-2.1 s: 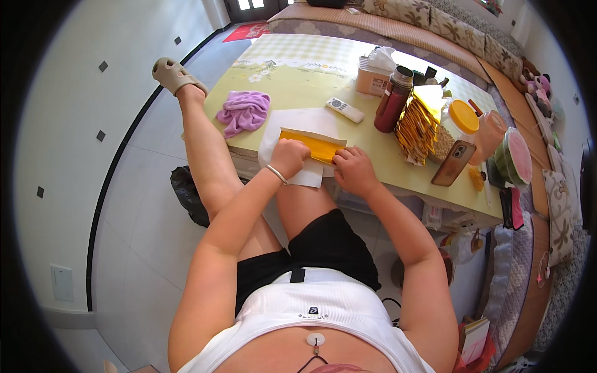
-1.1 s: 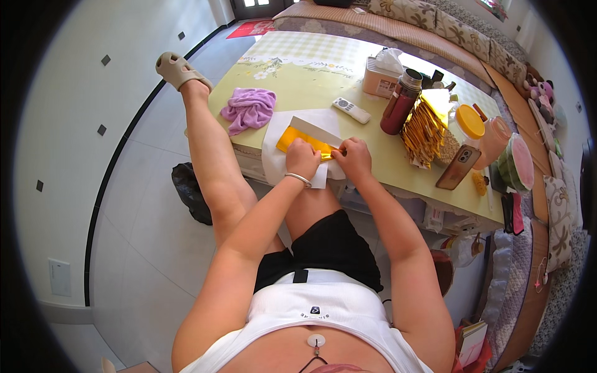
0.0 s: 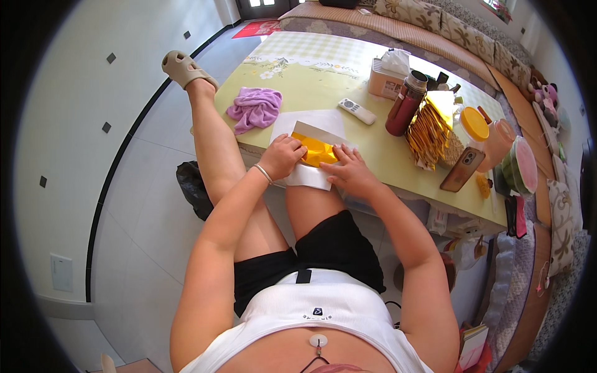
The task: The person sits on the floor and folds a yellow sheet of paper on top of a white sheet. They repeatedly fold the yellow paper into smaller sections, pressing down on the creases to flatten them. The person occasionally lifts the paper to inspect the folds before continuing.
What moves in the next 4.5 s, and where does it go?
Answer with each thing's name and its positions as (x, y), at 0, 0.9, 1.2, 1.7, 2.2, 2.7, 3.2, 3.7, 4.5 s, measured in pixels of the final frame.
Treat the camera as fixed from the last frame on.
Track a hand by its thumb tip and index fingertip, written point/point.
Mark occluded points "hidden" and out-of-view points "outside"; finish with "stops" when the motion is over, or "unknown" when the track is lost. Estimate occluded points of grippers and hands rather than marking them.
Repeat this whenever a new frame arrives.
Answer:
gold foil paper sheet with white back: (317, 149) (321, 147) (322, 147) (322, 147) (323, 145) (328, 149) (328, 152) (326, 151) (319, 133)
left hand: (295, 157)/(303, 150) (301, 152)/(298, 151) (303, 151)/(298, 152) (304, 151)/(299, 147) (312, 157)/(306, 155) (315, 149)/(307, 135) (312, 160)/(312, 151) (305, 156)/(305, 154) (289, 144)/(289, 139)
right hand: (330, 180)/(323, 165) (321, 160)/(328, 159) (322, 158)/(326, 153) (323, 158)/(318, 147) (325, 160)/(320, 144) (343, 145)/(341, 124) (345, 150)/(339, 137) (350, 149)/(346, 136) (350, 139)/(348, 136)

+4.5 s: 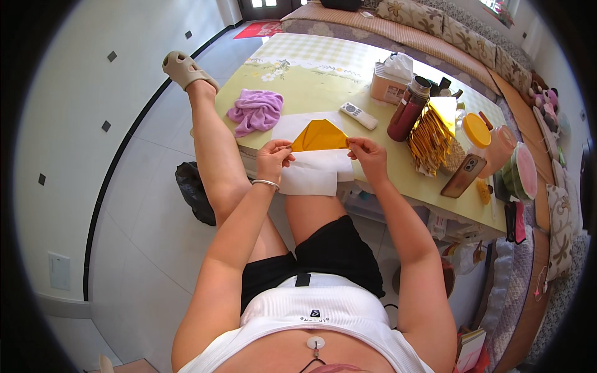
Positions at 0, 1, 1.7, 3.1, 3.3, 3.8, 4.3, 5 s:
gold foil paper sheet with white back: (320, 137) (338, 157) (397, 123) hidden hidden hidden hidden hidden
gold foil paper sheet with white back: (310, 169) (310, 169) (310, 169) (311, 156) (308, 154) (316, 152) (320, 146) (322, 146)
left hand: (289, 148)/(290, 143) (308, 163)/(308, 163) (368, 144)/(365, 146) (277, 184)/(294, 152) (282, 182)/(297, 149) (299, 163)/(294, 159) (299, 151)/(293, 155) (331, 174)/(321, 148)
right hand: (352, 144)/(349, 141) (367, 160)/(364, 160) (391, 165)/(390, 162) (342, 178)/(331, 169) (353, 167)/(347, 161) (353, 150)/(355, 153) (352, 143)/(357, 147) (353, 145)/(358, 146)

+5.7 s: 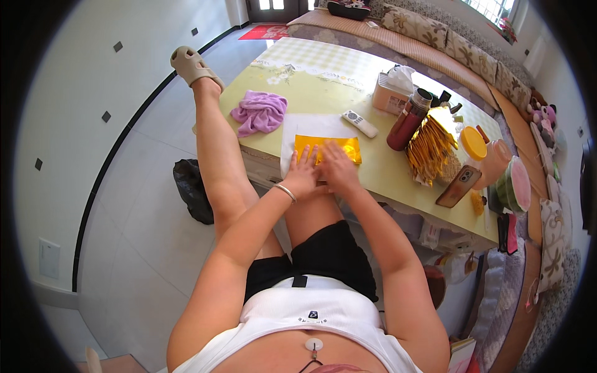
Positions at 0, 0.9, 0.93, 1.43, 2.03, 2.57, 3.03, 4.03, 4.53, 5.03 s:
gold foil paper sheet with white back: (326, 150) (326, 152) (325, 152) (325, 152) (326, 151) (326, 155) (327, 158) (328, 165) stops
left hand: (332, 192)/(326, 159) (296, 142)/(292, 138) (297, 143)/(293, 139) (294, 139)/(293, 137) (296, 143)/(296, 140) (300, 147)/(300, 146) (300, 153)/(298, 154) (301, 160)/(294, 161) (301, 161)/(295, 161) (310, 161)/(319, 151)
right hand: (320, 166)/(323, 144) (350, 153)/(360, 142) (351, 154)/(361, 142) (351, 154)/(359, 142) (353, 151)/(356, 143) (354, 147)/(353, 151) (357, 152)/(356, 155) (357, 167)/(359, 169) (357, 171)/(361, 174) (351, 167)/(347, 154)

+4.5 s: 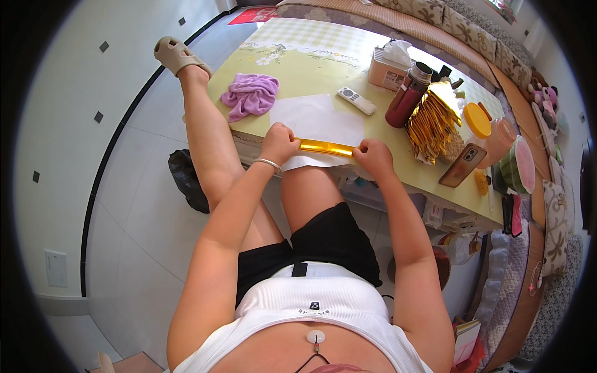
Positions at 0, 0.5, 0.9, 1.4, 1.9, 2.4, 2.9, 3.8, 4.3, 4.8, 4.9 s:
left hand: (297, 142)/(290, 142) (306, 141)/(315, 131) (308, 153)/(321, 144) (320, 160)/(326, 136) (315, 170)/(297, 141) (318, 154)/(319, 151) (325, 156)/(326, 154) (296, 133)/(307, 130) (318, 177)/(323, 165) (313, 168)/(314, 164) (316, 166)/(315, 162)
right hand: (356, 150)/(361, 153) (349, 146)/(345, 132) (335, 167)/(333, 149) (352, 155)/(352, 148) (356, 156)/(353, 150) (349, 159)/(354, 156) (353, 162)/(351, 157) (362, 169)/(359, 159) (354, 167)/(353, 160) (345, 166)/(348, 159) (343, 162)/(347, 156)

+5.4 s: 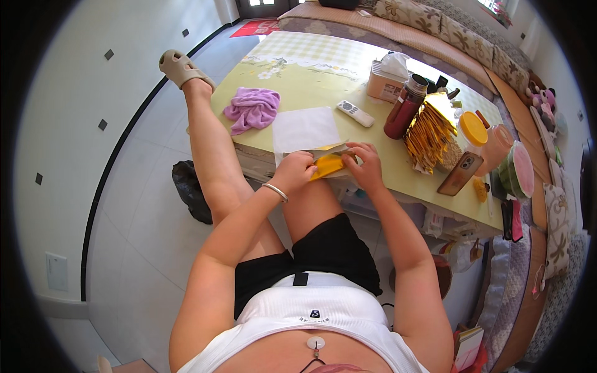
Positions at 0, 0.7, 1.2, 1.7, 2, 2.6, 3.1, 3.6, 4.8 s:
left hand: (314, 168)/(308, 169) (314, 170)/(310, 169) (314, 172)/(309, 169) (313, 172)/(309, 170) (314, 173)/(310, 170) (314, 173)/(310, 170) (314, 174)/(310, 170) (317, 176)/(309, 171) (302, 163)/(296, 165)

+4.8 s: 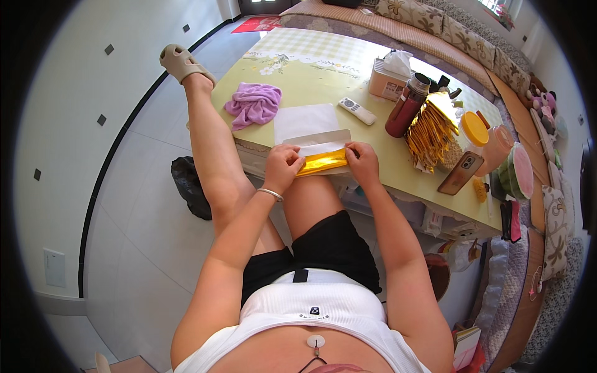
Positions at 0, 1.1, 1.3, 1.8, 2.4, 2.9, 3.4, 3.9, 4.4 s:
gold foil paper sheet with white back: (321, 158) (320, 153) (316, 153) (316, 152) (318, 153) (317, 152) (321, 148) (319, 141) (309, 135)
left hand: (302, 160)/(297, 162) (316, 166)/(310, 149) (330, 184)/(319, 155) (330, 182)/(318, 151) (315, 180)/(311, 151) (319, 168)/(315, 158) (298, 153)/(298, 142) (301, 140)/(300, 134) (319, 149)/(312, 150)
right hand: (348, 149)/(348, 149) (341, 146)/(347, 147) (342, 145)/(347, 146) (342, 145)/(347, 142) (332, 173)/(338, 147) (337, 169)/(341, 149) (341, 164)/(341, 150) (338, 162)/(335, 153) (353, 143)/(352, 137)

